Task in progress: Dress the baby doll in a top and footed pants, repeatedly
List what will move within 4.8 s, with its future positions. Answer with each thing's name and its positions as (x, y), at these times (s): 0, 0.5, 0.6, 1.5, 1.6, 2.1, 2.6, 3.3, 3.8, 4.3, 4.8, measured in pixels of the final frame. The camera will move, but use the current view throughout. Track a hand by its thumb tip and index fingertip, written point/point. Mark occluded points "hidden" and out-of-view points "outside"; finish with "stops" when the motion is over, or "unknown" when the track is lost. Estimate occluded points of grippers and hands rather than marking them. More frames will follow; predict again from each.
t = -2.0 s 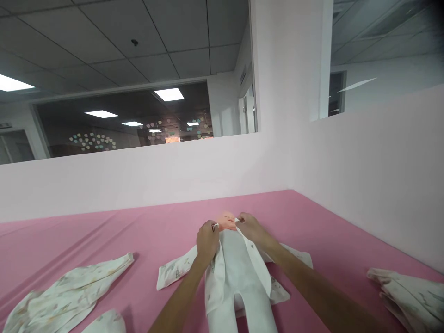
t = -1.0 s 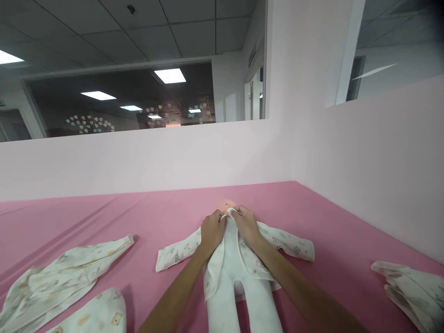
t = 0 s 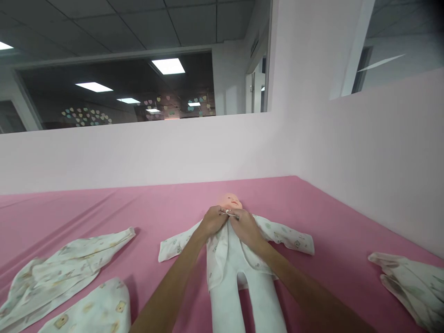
left hand: (227, 216)/(228, 218) (228, 214)/(221, 219) (228, 214)/(221, 219) (220, 231)/(220, 231) (220, 230)/(220, 232) (223, 230)/(226, 232) (223, 233)/(226, 234) (226, 228)/(227, 238) (226, 226)/(228, 233) (231, 242)/(228, 243) (226, 253)/(233, 237)
right hand: (233, 218)/(226, 223) (234, 219)/(227, 217) (234, 219)/(229, 210) (245, 224)/(243, 228) (243, 225)/(239, 226) (236, 224)/(233, 224) (232, 233)/(227, 228) (230, 236)/(225, 246) (230, 243)/(228, 227) (243, 243)/(245, 247) (248, 237)/(250, 246)

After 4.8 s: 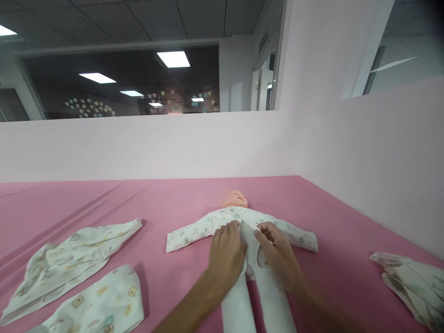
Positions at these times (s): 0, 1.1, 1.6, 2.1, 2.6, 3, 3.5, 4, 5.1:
left hand: (234, 244)/(241, 230) (243, 237)/(248, 235) (244, 238)/(247, 243) (241, 238)/(243, 247) (244, 240)/(243, 250) (243, 232)/(241, 246) (243, 229)/(242, 245) (236, 229)/(239, 238) (223, 222)/(221, 237)
right hand: (257, 230)/(259, 239) (254, 233)/(247, 234) (253, 237)/(248, 238) (253, 239)/(245, 240) (254, 240)/(243, 240) (253, 240)/(247, 233) (252, 242)/(243, 234) (294, 257)/(286, 249) (261, 226)/(259, 235)

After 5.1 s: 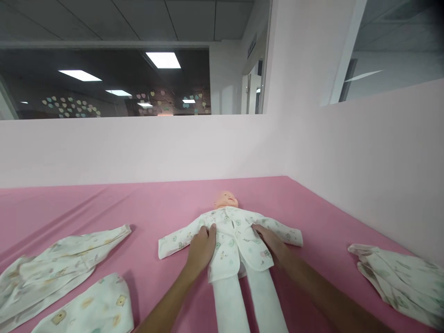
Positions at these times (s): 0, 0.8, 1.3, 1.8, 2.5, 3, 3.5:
baby doll: (237, 253) (236, 239) (245, 240) stops
white printed baby top: (234, 236) (233, 224) (238, 221) stops
white green-print footed pants: (404, 278) (404, 278) (404, 278) outside hidden hidden hidden
left hand: (214, 224)/(212, 238) (216, 220)/(216, 225) (216, 219)/(215, 222) (217, 219)/(216, 226) (332, 291)/(297, 227) (221, 222)/(222, 230) outside

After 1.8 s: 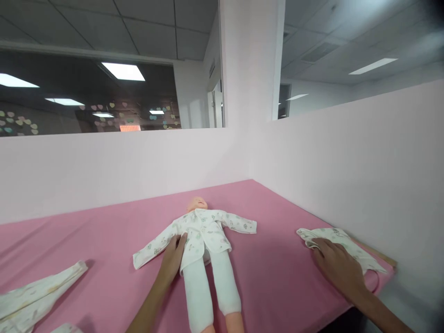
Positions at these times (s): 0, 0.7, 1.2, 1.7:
left hand: (187, 235)/(187, 242) (261, 271)/(240, 228) (176, 238)/(180, 245) outside
right hand: (315, 251)/(311, 247) (257, 230)/(259, 241) (273, 250)/(282, 265) (287, 209)/(294, 231)

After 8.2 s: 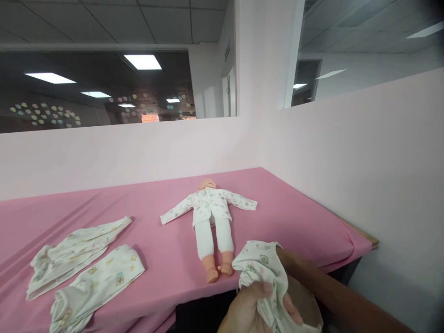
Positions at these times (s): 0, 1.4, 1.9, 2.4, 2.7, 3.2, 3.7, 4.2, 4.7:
white green-print footed pants: (272, 287) (232, 323) (224, 308) (212, 297) (212, 295) (212, 295) (211, 292) (210, 286) (211, 283)
left hand: (270, 287)/(295, 300) (222, 289)/(223, 303) (207, 277)/(208, 266) (201, 260)/(200, 255) (196, 254)/(203, 246) (203, 256)/(205, 249) (197, 276)/(201, 264) (202, 265)/(197, 260) (192, 260)/(189, 261)

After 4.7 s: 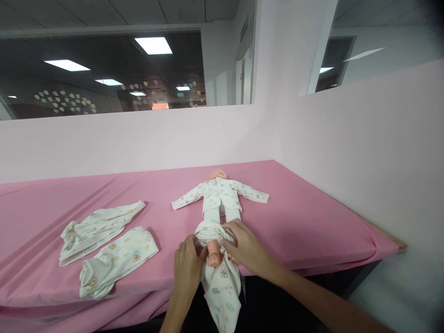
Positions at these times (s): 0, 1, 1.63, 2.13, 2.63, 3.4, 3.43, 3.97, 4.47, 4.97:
white green-print footed pants: (221, 268) (242, 262) (234, 246) (232, 239) (241, 246) (229, 238) (229, 238) (231, 245) (233, 252) (235, 256)
left hand: (202, 245)/(199, 246) (204, 247)/(200, 243) (206, 244)/(199, 232) (232, 238)/(227, 231) (228, 211)/(227, 218) (215, 199)/(208, 206) (217, 199)/(210, 207) (226, 208)/(224, 214) (233, 217)/(217, 221) (233, 224)/(220, 224)
right hand: (228, 240)/(224, 234) (254, 261)/(243, 253) (259, 248)/(254, 243) (256, 233)/(256, 234) (255, 247)/(253, 250) unknown

